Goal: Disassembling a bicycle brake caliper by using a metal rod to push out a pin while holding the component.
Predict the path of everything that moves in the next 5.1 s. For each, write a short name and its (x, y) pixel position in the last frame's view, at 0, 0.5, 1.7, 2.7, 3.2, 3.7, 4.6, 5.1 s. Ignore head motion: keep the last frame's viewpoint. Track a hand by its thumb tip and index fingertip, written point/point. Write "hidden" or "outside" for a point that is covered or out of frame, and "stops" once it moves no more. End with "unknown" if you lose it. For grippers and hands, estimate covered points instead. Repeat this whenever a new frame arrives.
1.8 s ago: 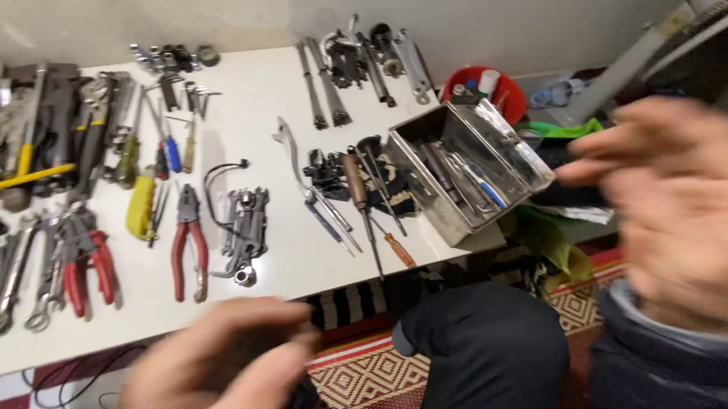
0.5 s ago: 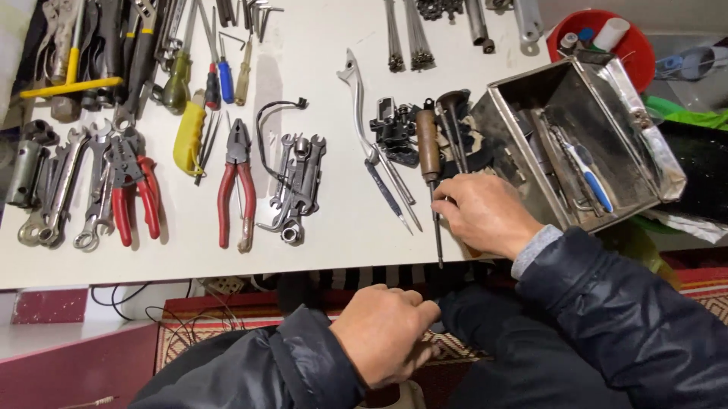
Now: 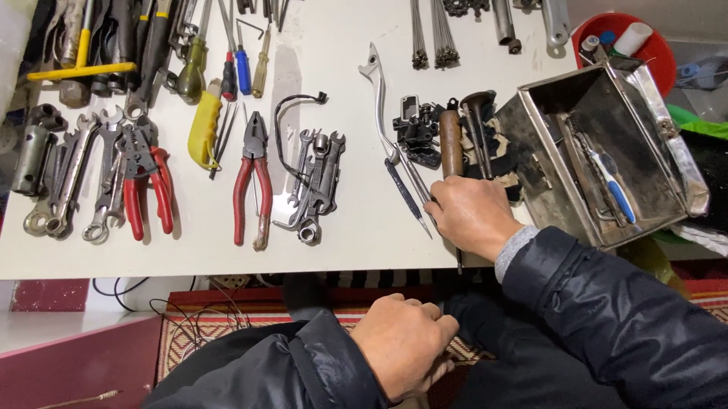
black brake cylinder body: (417, 131) (417, 131) (417, 131) (417, 131) (417, 121) (422, 123) (411, 180) (415, 182)
left hand: (448, 365)/(438, 337) (447, 358)/(438, 336) (450, 359)/(438, 334) (414, 363)/(424, 328) (418, 349)/(422, 325) (410, 196)/(392, 202) (387, 165)/(404, 176) (391, 168)/(408, 180)
right hand: (427, 202)/(445, 210) (429, 199)/(442, 202) (460, 173)/(464, 177) (395, 139)/(427, 134) (409, 135)/(422, 138) (432, 145)/(438, 153) (445, 181)/(420, 186) (439, 172)/(420, 193)

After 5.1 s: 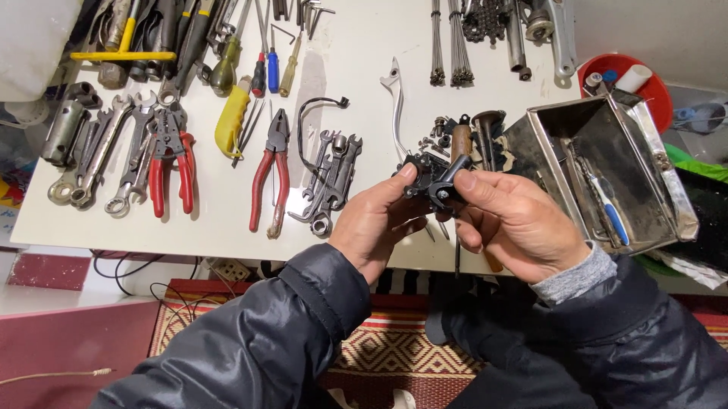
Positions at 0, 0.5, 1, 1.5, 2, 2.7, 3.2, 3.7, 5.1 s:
black brake cylinder body: (433, 183) (422, 173) (426, 178) (430, 182) (431, 182) (434, 186) (442, 210) (414, 232) (385, 210)
left hand: (414, 167)/(426, 182) (418, 164)/(404, 156) (401, 162)/(412, 172) (400, 167)/(415, 168) (401, 170)/(414, 171) (436, 205)/(429, 166) (431, 222)/(438, 190) (427, 253)/(420, 216) (401, 226)/(393, 196)
right hand: (458, 174)/(438, 193) (452, 181)/(435, 178) (460, 187)/(443, 181) (458, 198)/(448, 184) (456, 200)/(446, 186) (443, 223)/(439, 167) (439, 230)/(429, 187) (430, 262)/(414, 224) (434, 219)/(443, 224)

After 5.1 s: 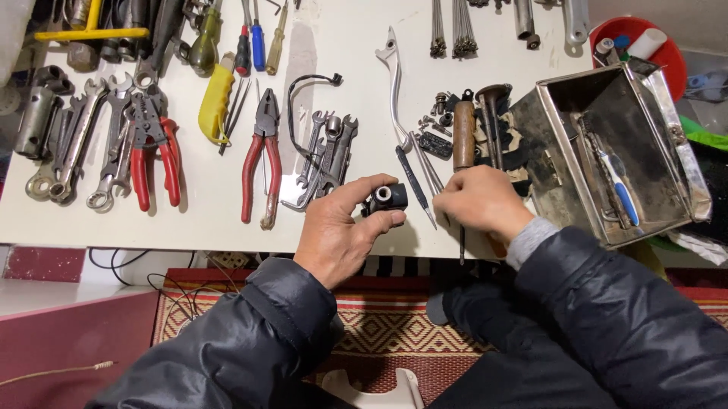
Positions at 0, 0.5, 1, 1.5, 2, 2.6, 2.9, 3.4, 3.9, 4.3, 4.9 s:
black brake cylinder body: (387, 199) (389, 199) (389, 201) (391, 201) (397, 203) (398, 206) (397, 206) (402, 214) stops
long thin steel rod: (429, 176) (428, 171) (428, 171) (433, 168) (441, 164) (447, 167) (465, 152) (509, 139) (461, 179) (454, 180) (451, 187)
left hand: (404, 213)/(395, 181) (405, 214)/(395, 182) (407, 216)/(398, 186) (408, 218)/(398, 186) (415, 223)/(407, 190) (416, 224)/(408, 192) (415, 226)/(405, 189) (416, 230)/(412, 198) (419, 233)/(418, 196) stops
right hand: (437, 202)/(446, 207) (438, 198)/(433, 192) (438, 196)/(429, 192) (439, 195)/(432, 192) (446, 200)/(448, 197) (450, 201)/(447, 199) (446, 187)/(447, 177) (447, 176)/(446, 166) (423, 206)/(414, 196) (427, 201)/(416, 190) (421, 206)/(416, 195)

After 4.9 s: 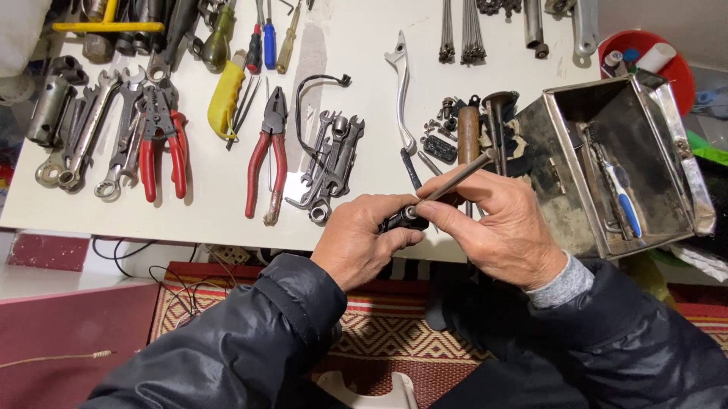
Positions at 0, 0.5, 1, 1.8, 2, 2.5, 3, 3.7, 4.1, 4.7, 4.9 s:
black brake cylinder body: (406, 218) (409, 219) (408, 220) (409, 223) (411, 222) (411, 224) (411, 224) (409, 225) (413, 228) (420, 230) (423, 232)
long thin steel rod: (453, 183) (452, 184) (451, 188) (452, 187) (455, 185) (460, 183) (464, 180) (475, 168) (431, 174) (436, 201) (436, 201)
left hand: (418, 236)/(421, 200) (420, 237)/(424, 201) (419, 237)/(423, 204) (419, 240)/(426, 205) (420, 240)/(429, 206) (418, 241)/(423, 207) (422, 242)/(423, 207) (421, 239)/(418, 208) (424, 244)/(424, 213) (430, 249)/(429, 216) (429, 250)/(433, 212)
right hand: (423, 205)/(418, 195) (431, 200)/(427, 188) (430, 203)/(424, 192) (427, 202)/(434, 194) (430, 203)/(432, 192) (431, 201)/(440, 194) (432, 199)/(440, 194) (468, 155)/(480, 156) (436, 191)/(447, 190) (444, 200)/(453, 192) (523, 144)/(519, 146)

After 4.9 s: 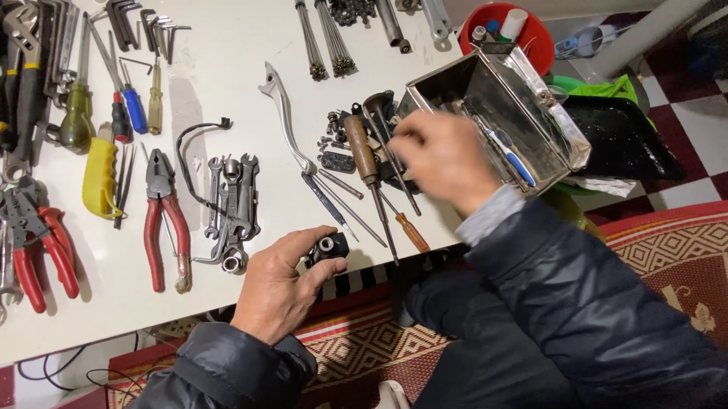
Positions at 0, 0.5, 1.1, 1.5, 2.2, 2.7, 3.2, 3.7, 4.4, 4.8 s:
black brake cylinder body: (328, 249) (344, 244) (344, 243) (352, 239) (371, 230) (375, 233) (371, 233) (361, 235) (362, 234) (360, 228)
left hand: (338, 265)/(333, 226) (352, 261)/(347, 222) (354, 263)/(346, 218) (361, 254)/(351, 231) (379, 247)/(374, 216) (384, 251)/(379, 216) (381, 253)/(376, 217) (374, 253)/(367, 219) (377, 251)/(368, 221) (375, 243)/(365, 215)
right hand: (392, 139)/(392, 141) (474, 112)/(476, 111) (455, 124)/(448, 119) (529, 117)/(525, 111) (522, 132)/(512, 126) (514, 144)/(524, 147) (509, 167)/(502, 168) (494, 159)/(498, 164) (508, 159)/(503, 154) (511, 141)/(523, 136)

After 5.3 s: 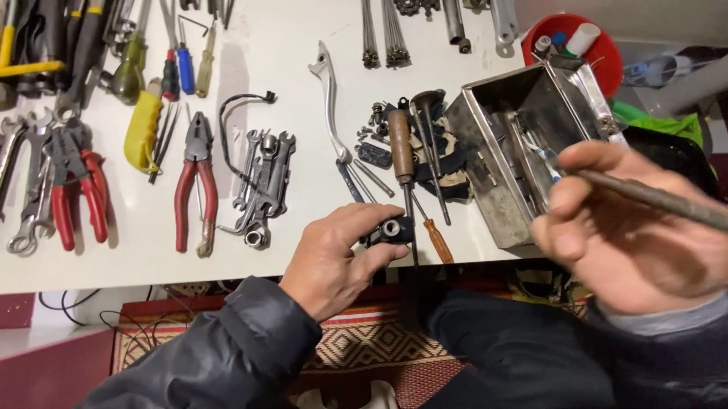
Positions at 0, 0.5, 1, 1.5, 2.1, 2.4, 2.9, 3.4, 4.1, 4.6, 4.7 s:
black brake cylinder body: (390, 231) (380, 234) (382, 239) (384, 245) (386, 247) (377, 243) (376, 226) (378, 225) (387, 229) (384, 235) (384, 237)
long dark drill bit: (643, 195) (510, 202) (467, 214) (449, 219) (462, 220) (708, 77) hidden hidden hidden hidden hidden
rusty tapered metal tool: hidden hidden hidden hidden hidden hidden hidden hidden (553, 185) (513, 165) (497, 179)
left hand: (401, 249)/(401, 208) (393, 252)/(390, 208) (392, 258)/(389, 214) (394, 262)/(393, 222) (394, 264)/(395, 222) (385, 257)/(391, 220) (391, 244)/(387, 212) (394, 238)/(383, 217) (400, 250)/(399, 200) (398, 253)/(402, 206) (395, 254)/(400, 212)
right hand: (616, 174)/(569, 161) (481, 220)/(458, 195) (438, 228)/(421, 209) (418, 234)/(404, 220) (419, 233)/(428, 223) (620, 80)/(583, 107) (552, 144)/(564, 137) (529, 199)/(526, 202) (550, 178)/(552, 171) (472, 201)/(461, 190) (446, 210)/(434, 200)

